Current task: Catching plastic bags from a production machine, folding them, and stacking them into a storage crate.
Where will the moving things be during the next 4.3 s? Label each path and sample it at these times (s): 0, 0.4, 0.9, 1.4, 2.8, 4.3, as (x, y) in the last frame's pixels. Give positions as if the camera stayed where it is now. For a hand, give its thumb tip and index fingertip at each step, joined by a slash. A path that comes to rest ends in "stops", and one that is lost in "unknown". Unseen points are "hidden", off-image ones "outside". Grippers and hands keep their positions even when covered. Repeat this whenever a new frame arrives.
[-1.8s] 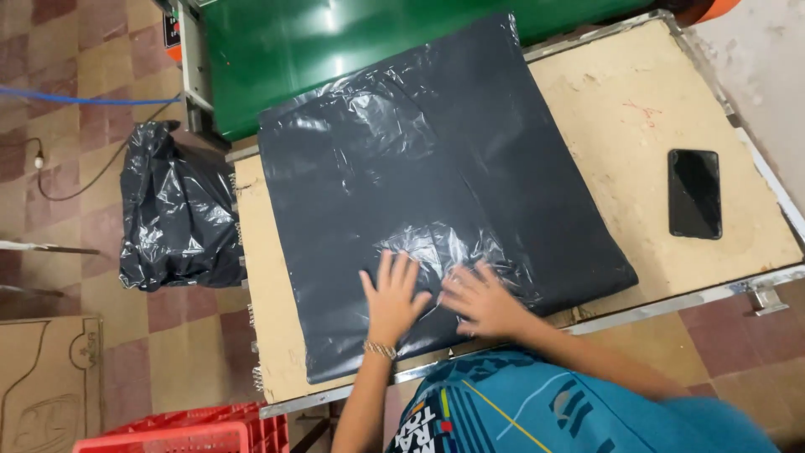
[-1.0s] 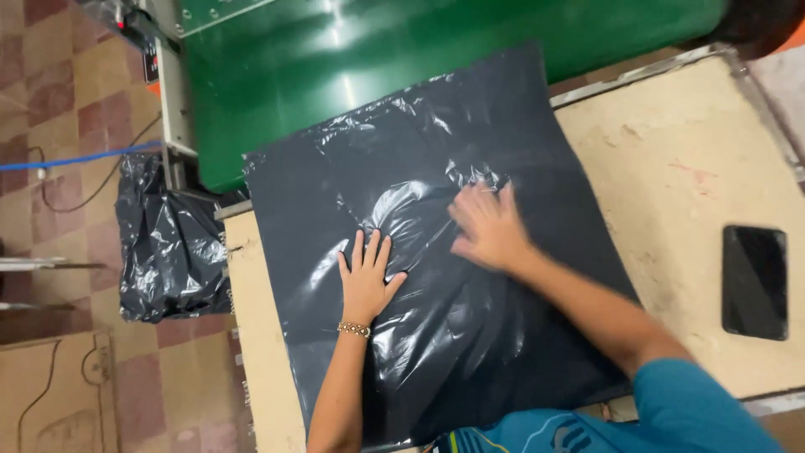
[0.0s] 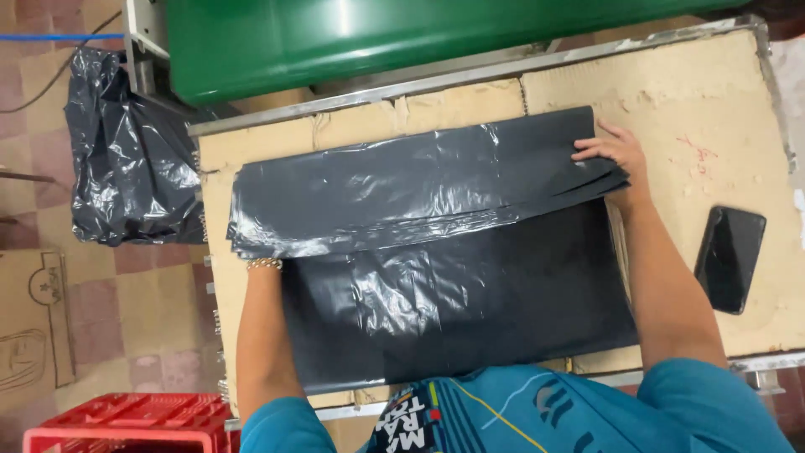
stack of black plastic bags: (434, 245) (435, 246) (435, 255) (431, 270) (436, 276) (525, 293)
left hand: (293, 197)/(281, 195) (244, 189)/(231, 175) (280, 187)/(270, 170) (210, 243)/(213, 253) (426, 277)/(407, 242) (437, 280)/(441, 286)
right hand: (577, 161)/(579, 148) (573, 133)/(561, 131) (542, 134)/(538, 111) (640, 162)/(636, 167) (428, 256)/(431, 223) (535, 340)/(502, 334)

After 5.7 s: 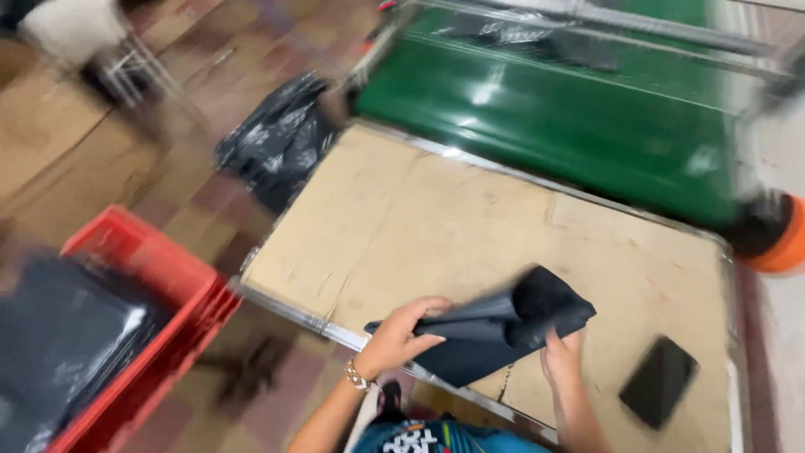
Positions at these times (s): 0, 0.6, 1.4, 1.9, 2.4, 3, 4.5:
stack of black plastic bags: (491, 327) (209, 394) outside outside outside outside hidden
left hand: (443, 334)/(445, 306) outside outside outside outside outside (385, 336)/(388, 328)
right hand: (542, 322)/(553, 304) (284, 399)/(279, 363) outside/(17, 431) outside outside outside (534, 331)/(560, 322)

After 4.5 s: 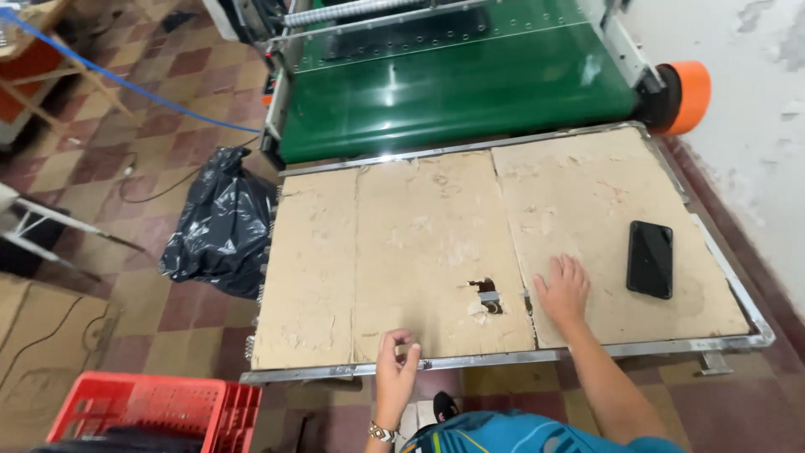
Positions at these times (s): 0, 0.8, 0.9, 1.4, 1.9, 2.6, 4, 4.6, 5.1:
stack of black plastic bags: (405, 28) (405, 28) (405, 28) (405, 28) (405, 28) (405, 28) (405, 28) (404, 93) (415, 222)
left hand: (416, 346)/(414, 338) (368, 272)/(364, 273) (371, 274)/(368, 277) (371, 274)/(369, 278) (371, 275)/(368, 278) (370, 274)/(368, 277) (385, 146)/(400, 149) (368, 176)/(373, 184) (219, 408)/(221, 417)
right hand: (538, 275)/(555, 257) (519, 256)/(541, 243) (522, 254)/(541, 242) (523, 251)/(542, 242) (521, 252)/(540, 242) (521, 252)/(540, 242) (513, 252)/(524, 236) (521, 257)/(530, 244) (542, 261)/(541, 255)

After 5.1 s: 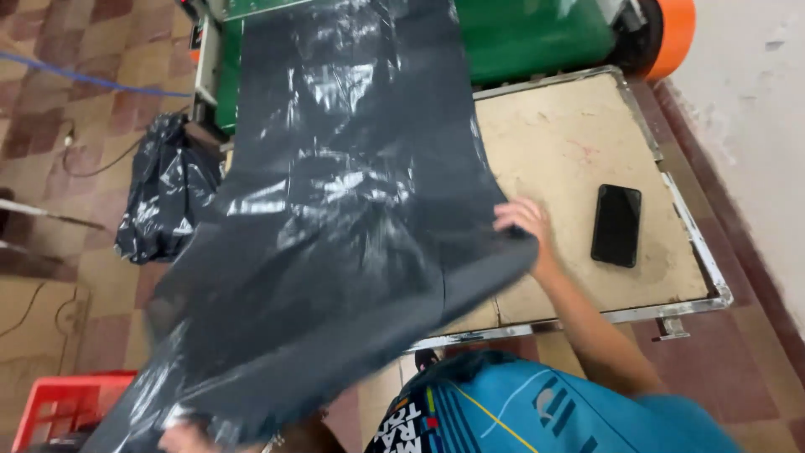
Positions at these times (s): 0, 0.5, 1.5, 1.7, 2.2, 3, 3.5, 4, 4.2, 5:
stack of black plastic bags: (346, 214) (334, 198) (362, 192) (357, 191) (363, 193) (371, 178) (376, 161) (372, 165) (363, 172) (370, 203)
left hand: (177, 403)/(181, 410) (180, 125)/(187, 121) (256, 287)/(250, 293) (253, 293)/(249, 297) (251, 310)/(244, 315) (344, 225)/(333, 197) (324, 173)/(308, 153) (353, 163)/(343, 141) (329, 169)/(318, 152) (336, 169)/(325, 147)
right hand: (496, 236)/(497, 228) (549, 251)/(535, 226) (526, 245)/(537, 243) (531, 248)/(540, 243) (545, 273)/(556, 276) (403, 230)/(409, 196) (450, 115)/(472, 94) (475, 90)/(482, 78) (494, 120)/(492, 121) (418, 159)/(420, 131)

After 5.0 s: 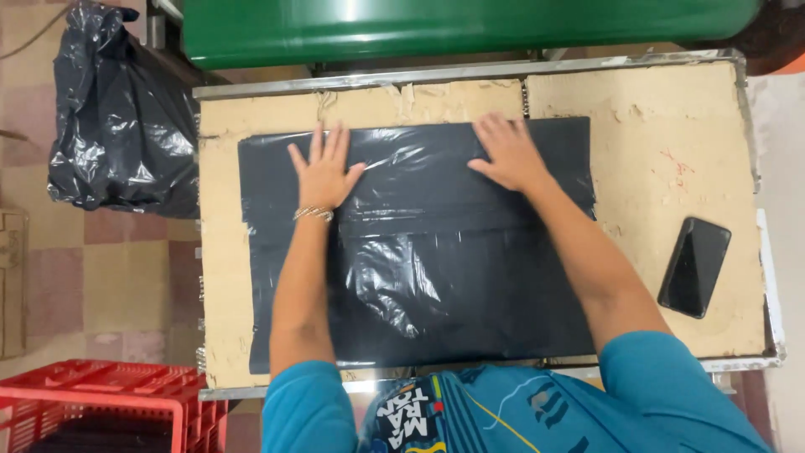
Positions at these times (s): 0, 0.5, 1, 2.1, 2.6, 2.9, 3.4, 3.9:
stack of black plastic bags: (421, 245) (429, 247) (425, 265) (425, 281) (422, 274) (424, 267) (432, 272) (429, 298)
left hand: (363, 167)/(349, 134) (270, 147)/(268, 138) (242, 272)/(247, 276) (404, 325)/(390, 285) (408, 259)/(392, 224) (413, 256)/(391, 207) (316, 320)/(279, 279) (362, 382)/(354, 385)
right hand: (473, 166)/(478, 126) (560, 131)/(556, 122) (616, 238)/(626, 241) (410, 329)/(418, 279) (423, 258)/(442, 214) (434, 242)/(454, 200) (527, 256)/(563, 224) (388, 379)/(377, 338)

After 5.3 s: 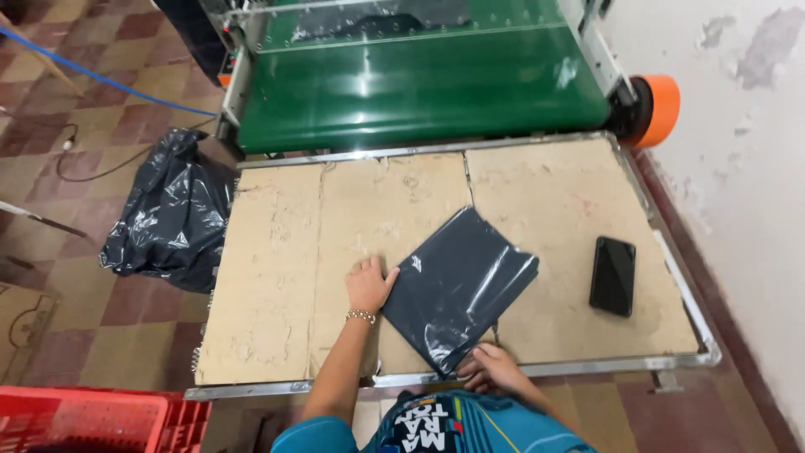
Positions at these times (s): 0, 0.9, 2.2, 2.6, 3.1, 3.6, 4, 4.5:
stack of black plastic bags: (459, 289) (436, 331) outside outside outside outside outside outside
left hand: (401, 269)/(380, 264) (409, 351)/(398, 322) outside outside outside outside outside (307, 340)/(300, 330)
right hand: (472, 349)/(466, 356) (476, 263)/(469, 242) outside outside outside outside outside/(179, 439) (427, 323)/(428, 304)

